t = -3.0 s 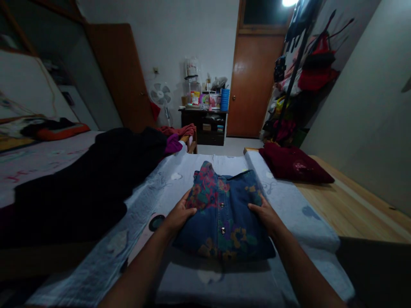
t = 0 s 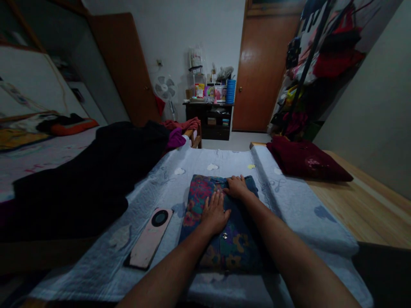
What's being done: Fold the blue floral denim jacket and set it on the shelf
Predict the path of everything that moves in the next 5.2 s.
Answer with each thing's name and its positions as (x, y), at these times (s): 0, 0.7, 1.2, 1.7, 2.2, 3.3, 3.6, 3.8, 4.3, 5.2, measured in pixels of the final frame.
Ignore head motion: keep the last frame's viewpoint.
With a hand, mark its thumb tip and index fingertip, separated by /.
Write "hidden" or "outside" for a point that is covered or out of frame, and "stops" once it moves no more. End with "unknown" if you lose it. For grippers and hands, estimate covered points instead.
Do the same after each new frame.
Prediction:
right hand: (224, 189)/(227, 182) (225, 189)/(225, 185) (227, 182)/(227, 178) (227, 189)/(226, 185) (226, 189)/(227, 182) (237, 185)/(242, 179) (233, 188)/(237, 178) (224, 191)/(224, 185) (228, 186)/(231, 179) (226, 202)/(227, 191)

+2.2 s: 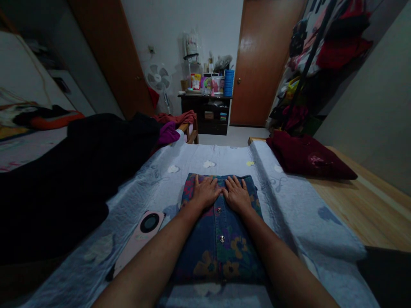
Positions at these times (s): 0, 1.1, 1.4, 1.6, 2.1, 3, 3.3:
left hand: (221, 188)/(219, 180) (216, 179)/(217, 179) (216, 180)/(217, 180) (216, 180)/(217, 180) (216, 180)/(217, 180) (221, 209)/(222, 195) (221, 210)/(219, 194)
right hand: (223, 189)/(225, 180) (235, 184)/(241, 177) (231, 187)/(235, 176) (221, 191)/(221, 184) (225, 185)/(229, 177) (223, 204)/(224, 191) (228, 201)/(233, 189)

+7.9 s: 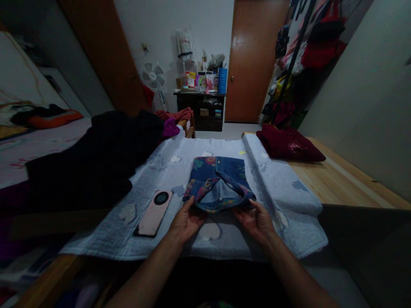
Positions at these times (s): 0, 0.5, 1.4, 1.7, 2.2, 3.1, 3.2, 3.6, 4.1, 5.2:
left hand: (195, 196)/(197, 195) (207, 190)/(210, 189) (213, 204)/(218, 203) (212, 200)/(214, 198) (209, 199)/(209, 198) (215, 209)/(213, 204) (216, 215)/(212, 207) (218, 211)/(216, 190) (214, 188)/(217, 181) (219, 198)/(218, 191)
right hand: (247, 199)/(244, 195) (232, 212)/(232, 201) (242, 216)/(243, 210) (251, 204)/(251, 203) (251, 200)/(253, 199) (234, 215)/(225, 193) (233, 208)/(223, 194) (234, 197)/(225, 193) (235, 186)/(226, 179) (228, 190)/(224, 188)

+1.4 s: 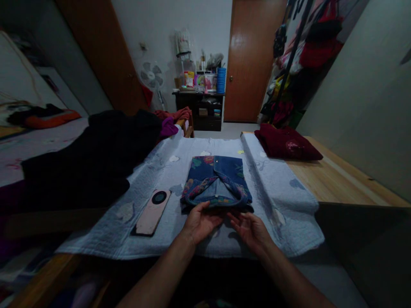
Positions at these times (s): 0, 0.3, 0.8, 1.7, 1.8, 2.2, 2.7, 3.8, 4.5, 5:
left hand: (211, 203)/(216, 202) (209, 199)/(212, 196) (207, 198)/(207, 196) (213, 208)/(210, 203) (213, 214)/(209, 206) (215, 209)/(214, 189) (212, 187)/(215, 180) (216, 196)/(216, 190) (212, 183)/(207, 183) (213, 186)/(216, 178)
right hand: (239, 214)/(240, 209) (249, 202)/(249, 201) (248, 198)/(251, 197) (231, 214)/(223, 192) (231, 207)/(221, 193) (232, 196)/(223, 191) (233, 184)/(224, 178) (225, 189)/(222, 187) (216, 195)/(220, 181) (220, 193)/(222, 181)

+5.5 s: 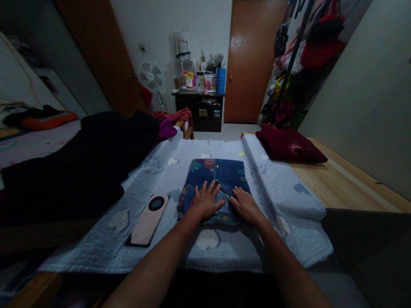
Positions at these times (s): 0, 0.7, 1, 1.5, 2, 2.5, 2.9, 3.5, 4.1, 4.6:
left hand: (224, 200)/(221, 185) (224, 193)/(222, 180) (225, 194)/(219, 179) (224, 176)/(219, 167) (218, 168)/(212, 162) (210, 166)/(203, 160) (210, 175)/(209, 170) (218, 193)/(213, 181) (199, 182)/(195, 176) (193, 189)/(188, 180)
right hand: (231, 197)/(232, 191) (226, 181)/(228, 174) (222, 170)/(226, 164) (223, 169)/(231, 163) (223, 169)/(231, 162) (223, 169)/(231, 163) (226, 172)/(227, 167) (221, 191)/(224, 181) (236, 191)/(238, 183) (239, 191)/(244, 183)

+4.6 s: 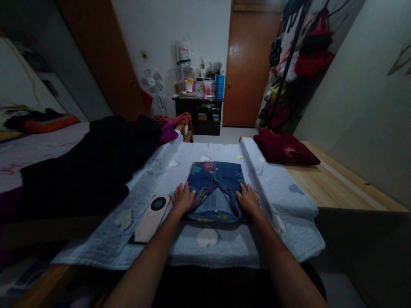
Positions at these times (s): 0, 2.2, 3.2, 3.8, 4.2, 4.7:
left hand: (194, 190)/(188, 182) (208, 215)/(207, 212) (214, 205)/(212, 201) (214, 203)/(214, 201) (214, 206)/(214, 205) (194, 191)/(188, 184)
right hand: (237, 191)/(242, 184) (241, 195)/(249, 186) (217, 164)/(220, 162) unknown

